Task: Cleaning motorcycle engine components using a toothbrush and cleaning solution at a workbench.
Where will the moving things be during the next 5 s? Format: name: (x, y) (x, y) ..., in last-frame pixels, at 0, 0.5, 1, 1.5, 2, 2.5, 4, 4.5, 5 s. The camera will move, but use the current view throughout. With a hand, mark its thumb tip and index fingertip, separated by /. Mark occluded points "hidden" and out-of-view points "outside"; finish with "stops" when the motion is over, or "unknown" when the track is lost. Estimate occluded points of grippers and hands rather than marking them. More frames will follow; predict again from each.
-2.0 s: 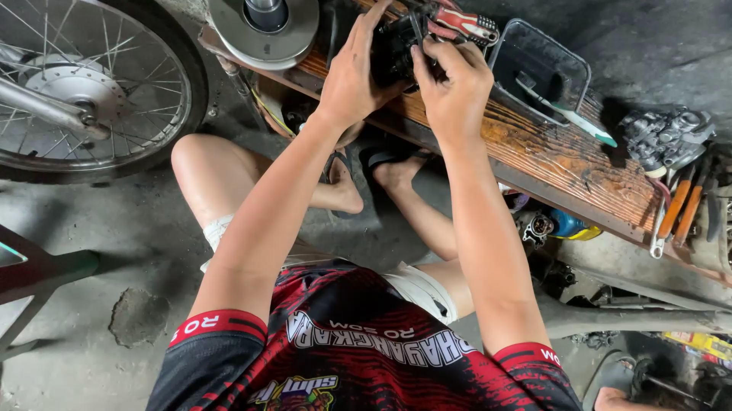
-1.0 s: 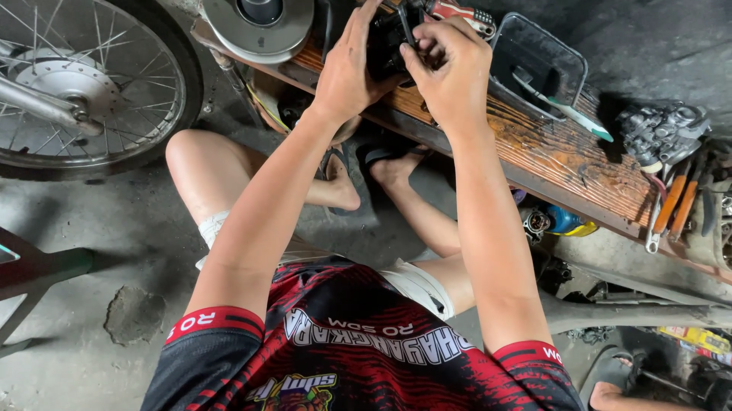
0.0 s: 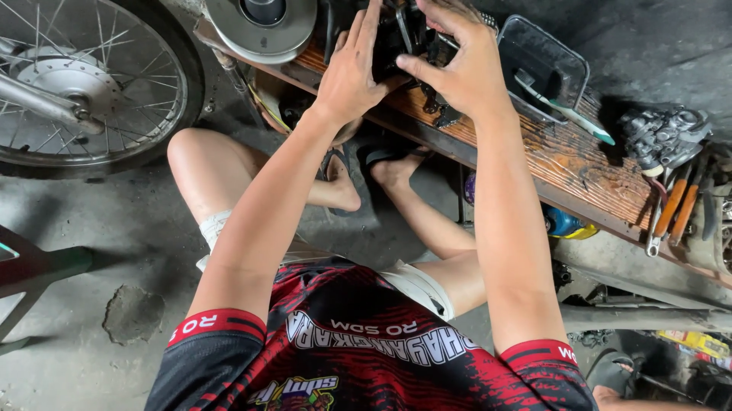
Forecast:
dark grey rag: (337, 18) (337, 18) (337, 18) hidden hidden hidden outside outside (488, 102)
left hand: (390, 81)/outside (406, 80)/(379, 14) (384, 78)/(379, 20) (401, 83)/(395, 15) (392, 72)/(384, 2) (413, 83)/(391, 16) (338, 23)/outside outside (478, 106)/(506, 76)
right hand: (402, 64)/(419, 2) (418, 57)/(427, 0) (404, 56)/(404, 16) (501, 105)/(495, 96) (504, 108)/(492, 106) (513, 112)/(494, 111) (473, 68)/(475, 66) (486, 89)/(504, 64) (482, 113)/(491, 98)

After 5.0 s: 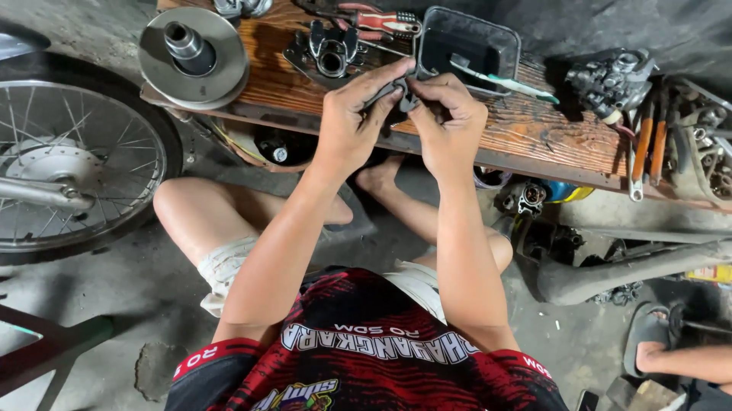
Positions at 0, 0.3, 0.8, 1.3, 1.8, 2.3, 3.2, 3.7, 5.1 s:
dark grey rag: (398, 91) (384, 91) (383, 92) (399, 106) (397, 109) (392, 118) (400, 131) (427, 125) (427, 125)
small metal pin: (410, 73) (409, 82) (407, 98) (412, 100) (417, 102) (421, 104) (411, 97) (405, 93) (400, 104)
left hand: (397, 97)/(409, 63) (392, 78)/(383, 89) (379, 71)/(378, 68) (407, 104)/(405, 83) (409, 104)/(407, 87) (416, 110)/(414, 94) (403, 107)/(405, 89) (404, 106)/(404, 87) (398, 117)/(395, 102)
right hand: (405, 102)/(409, 86) (401, 123)/(406, 111) (409, 106)/(443, 87) (415, 110)/(439, 93) (417, 113)/(420, 106) (419, 120)/(425, 112) (410, 116)/(408, 102) (446, 109)/(447, 92) (415, 107)/(421, 97)

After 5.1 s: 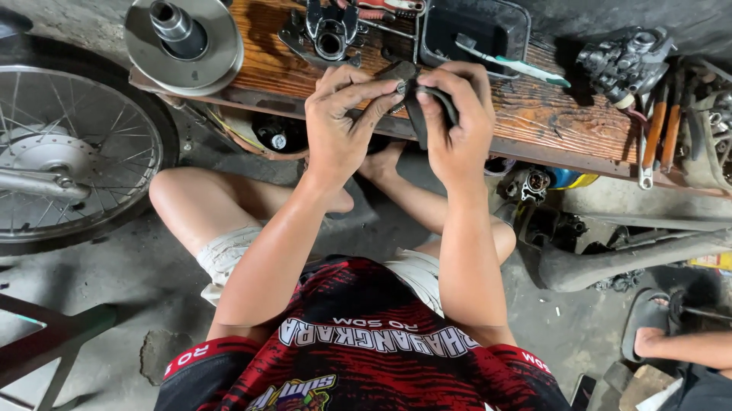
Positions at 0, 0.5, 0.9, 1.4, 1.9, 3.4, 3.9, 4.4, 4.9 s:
dark grey rag: (429, 110) (427, 108) (406, 124) (409, 116) (400, 118) outside stops
small metal pin: (400, 88) (399, 90) (382, 92) (386, 95) hidden hidden hidden hidden hidden
left hand: (399, 102)/(396, 86) (401, 105)/(389, 69) (376, 94)/(379, 78) (380, 100)/(370, 88) (369, 125)/(359, 107) (358, 106)/(364, 103) (327, 57)/(291, 6) (315, 44)/(293, 3) (315, 45)/(297, 7)
right hand: (417, 91)/(423, 80) (429, 95)/(438, 80) (390, 117)/(391, 105) (389, 121)/(400, 103) (389, 111)/(390, 98) (375, 118)/(371, 102) (375, 73)/(374, 65) (371, 64)/(368, 56) (369, 64)/(364, 53)

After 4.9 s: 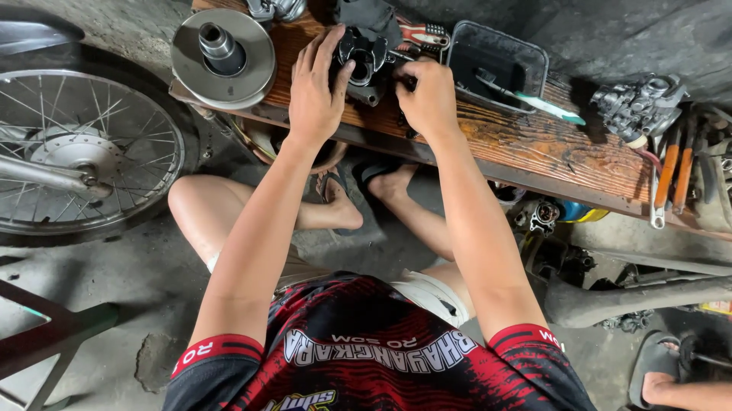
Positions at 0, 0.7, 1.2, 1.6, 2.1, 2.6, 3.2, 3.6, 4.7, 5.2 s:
left hand: (353, 65)/(341, 30) (347, 64)/(336, 28) (346, 61)/(339, 26) (344, 60)/(335, 24) (327, 52)/(323, 25) (327, 54)/(324, 27) (349, 66)/(340, 32) (358, 68)/(343, 37) (430, 115)/(429, 90) (419, 115)/(427, 107)
right hand: (401, 87)/(396, 77) (397, 85)/(394, 64) (394, 90)/(396, 72) (393, 87)/(393, 70) (381, 79)/(379, 75) (376, 86)/(379, 80) (398, 92)/(400, 58) (426, 84)/(430, 68) (482, 108)/(476, 107) (480, 109)/(471, 114)

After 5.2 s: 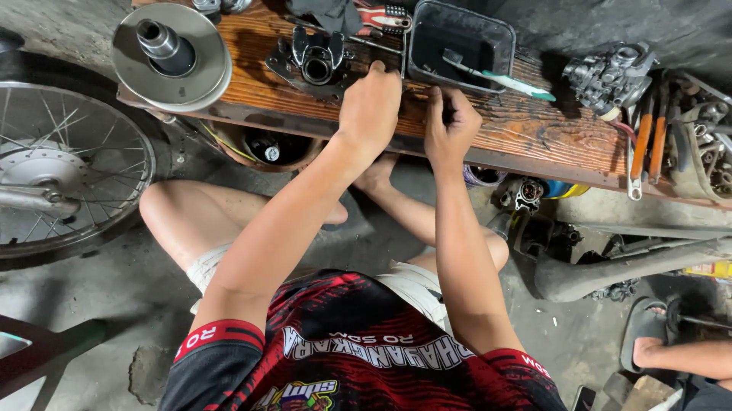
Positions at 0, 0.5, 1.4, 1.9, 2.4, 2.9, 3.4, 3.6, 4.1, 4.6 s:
dark grey rag: (328, 14) (328, 14) outside (387, 81) (412, 139) (363, 140) (407, 122) (428, 116) (412, 124) (404, 126)
dark brake pad: hidden (363, 71) (353, 65) (365, 90) (380, 118) (356, 103) (390, 127) (392, 139) (380, 129) (390, 111)
left hand: (380, 103)/(387, 94) (365, 87)/(357, 61) (338, 67)/(351, 38) (327, 88)/(388, 68) (320, 110)/(388, 82) (318, 106)/(360, 71) (386, 142)/(395, 106) (381, 149)/(396, 121) (370, 147)/(385, 117) (378, 124)/(397, 100)
right hand: (436, 90)/(429, 96) (406, 44)/(402, 1) outside (380, 109)/(384, 85) (420, 144)/(410, 128) (372, 175)/(362, 143) (404, 146)/(410, 118) (425, 138)/(433, 114) (402, 138)/(415, 117) (400, 144)/(408, 121)

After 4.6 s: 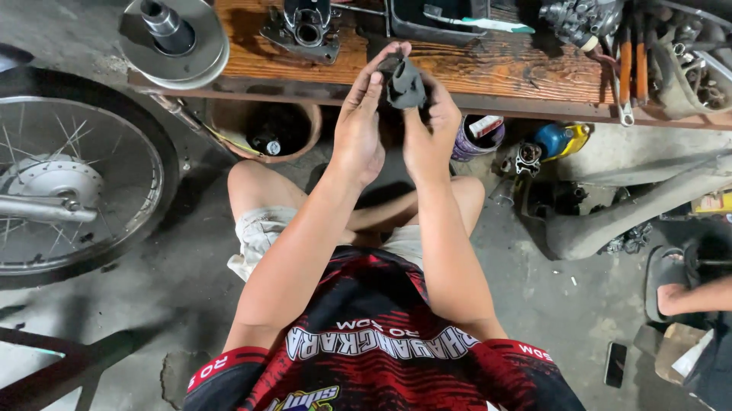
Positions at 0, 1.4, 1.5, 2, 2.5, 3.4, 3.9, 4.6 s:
dark grey rag: (405, 85) (428, 84) (421, 90) (406, 107) (397, 80) (412, 78) (412, 82) (399, 126)
dark brake pad: (390, 64) (419, 49) (403, 56) (365, 74) (378, 86) (391, 87) (391, 86) (372, 79)
left hand: (378, 77)/(395, 49) (385, 91)/(375, 63) (386, 86)/(370, 42) (371, 73)/(364, 49) (376, 88)/(384, 67) (381, 94)/(389, 71) (384, 98)/(391, 78) (358, 76)/(370, 54)
right hand: (403, 100)/(409, 74) (423, 92)/(443, 64) (423, 104)/(437, 73) (403, 116)/(415, 91) (390, 95)/(392, 64) (405, 80)/(412, 54) (404, 76)/(415, 57) (383, 134)/(381, 108)

